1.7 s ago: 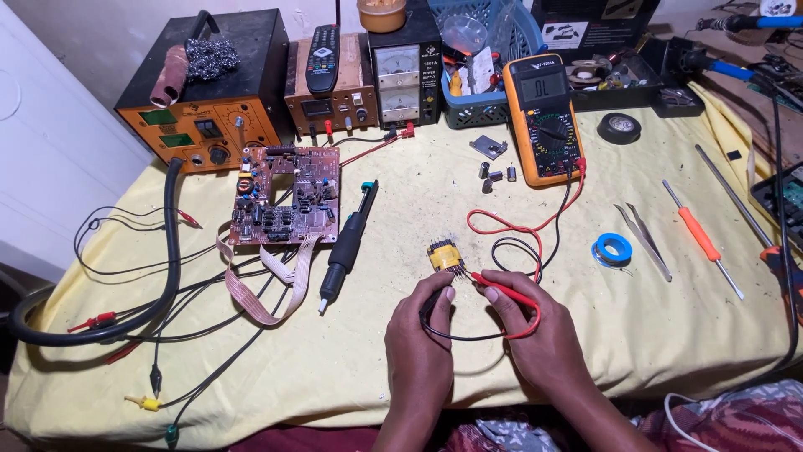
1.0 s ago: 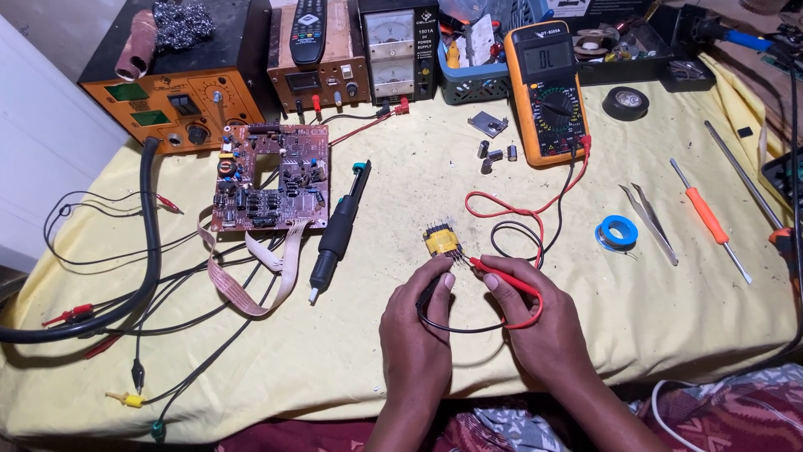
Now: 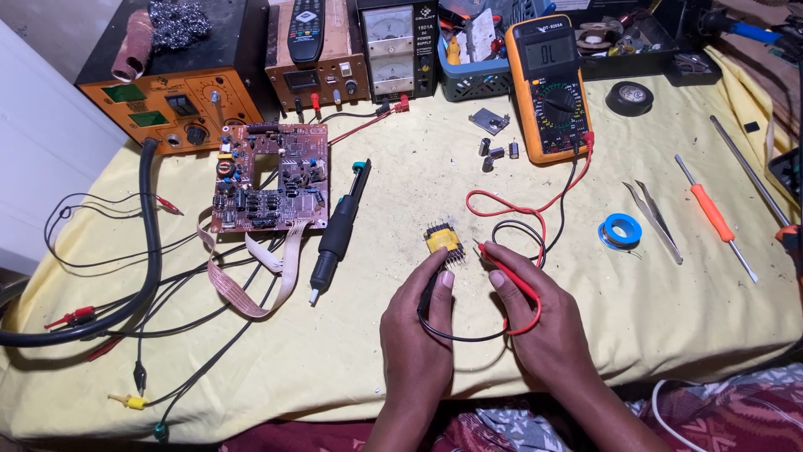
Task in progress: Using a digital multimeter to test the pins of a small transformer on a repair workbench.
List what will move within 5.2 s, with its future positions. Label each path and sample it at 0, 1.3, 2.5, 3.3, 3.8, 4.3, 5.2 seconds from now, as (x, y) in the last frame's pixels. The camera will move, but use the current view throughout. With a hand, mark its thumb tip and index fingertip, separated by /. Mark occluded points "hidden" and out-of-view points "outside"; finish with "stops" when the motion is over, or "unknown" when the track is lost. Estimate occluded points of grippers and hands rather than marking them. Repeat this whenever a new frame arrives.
right hand: (492, 274)/(483, 246) (491, 275)/(481, 251) (488, 278)/(478, 258) (487, 278)/(477, 261) (486, 279)/(475, 264) (484, 279)/(473, 264) (492, 281)/(476, 257)

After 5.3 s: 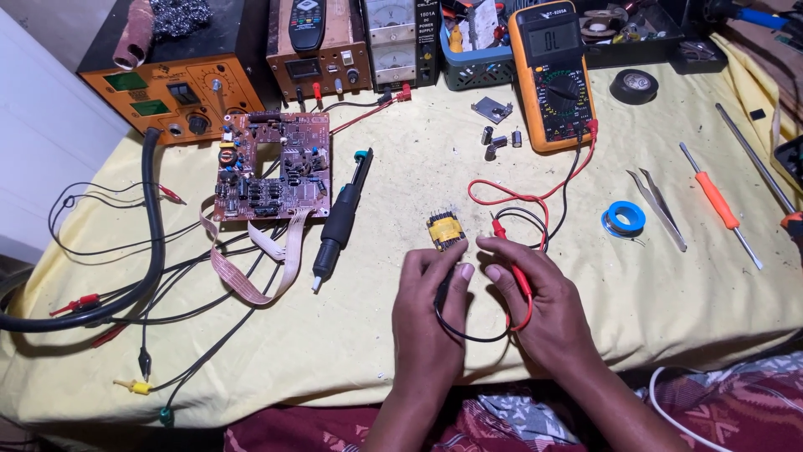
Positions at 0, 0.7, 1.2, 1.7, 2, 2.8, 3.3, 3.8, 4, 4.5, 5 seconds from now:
red multimeter probe: (513, 261) (538, 258) (537, 257) (523, 269) (516, 267) (490, 253) (485, 254) stops
black multimeter probe: (444, 286) (521, 271) (521, 272) (494, 280) (450, 279) (417, 275) stops
left hand: (466, 267)/(468, 241) (461, 256)/(433, 229) (447, 247)/(439, 208) (511, 294)/(503, 244) (473, 262)/(474, 244) (430, 262)/(427, 239) stops
right hand: (490, 270)/(480, 242) (516, 253)/(505, 235) (520, 250)/(509, 232) (501, 274)/(491, 252) (493, 271)/(483, 246) (492, 268)/(482, 244) (487, 266)/(476, 242) stops

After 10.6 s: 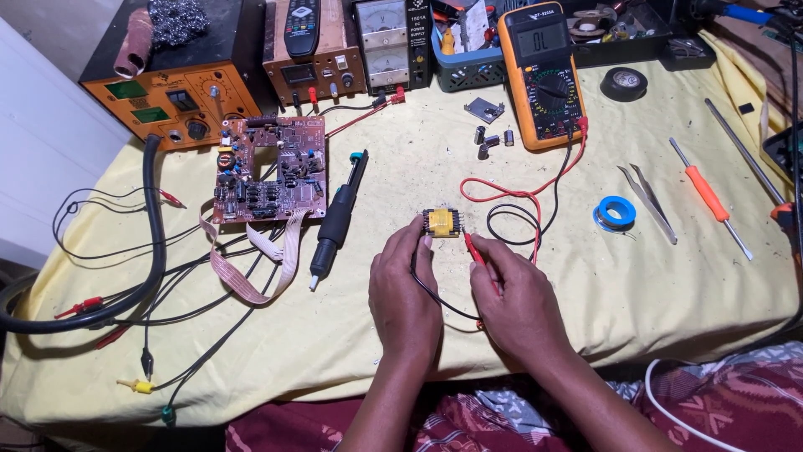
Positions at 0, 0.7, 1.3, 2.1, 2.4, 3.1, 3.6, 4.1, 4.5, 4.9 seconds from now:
red multimeter probe: (476, 252) (475, 252) (476, 253) (475, 252) (478, 240) (499, 218) (509, 219) (485, 233) stops
black multimeter probe: (414, 257) (416, 255) (415, 254) (414, 257) (409, 258) (404, 253) (390, 252) (395, 254) (399, 257) (405, 255)
left hand: (424, 236)/(420, 217) (425, 234)/(422, 214) (425, 234)/(420, 216) (424, 236)/(421, 216) (421, 235)/(418, 215) (414, 229)/(417, 214) (403, 231)/(403, 212) (407, 231)/(411, 212) (413, 234)/(416, 216) (418, 234)/(421, 216)
right hand: (477, 267)/(468, 243) (477, 268)/(468, 242) (477, 266)/(469, 241) (477, 266)/(468, 241) (486, 254)/(473, 221) (515, 234)/(500, 203) (521, 230)/(505, 210) (500, 240)/(481, 223) stops

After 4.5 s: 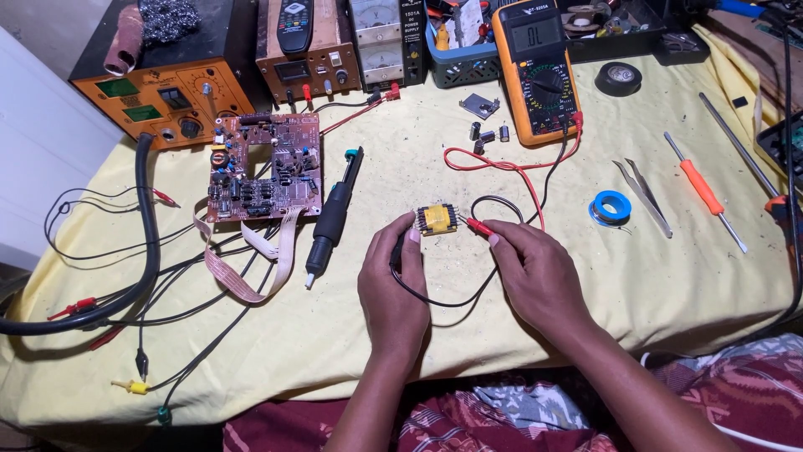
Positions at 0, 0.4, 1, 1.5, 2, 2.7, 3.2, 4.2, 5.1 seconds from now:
black multimeter probe: (397, 254) (402, 252) (405, 250) (405, 247) (404, 236) (397, 240) (398, 240) (395, 242) (396, 247)

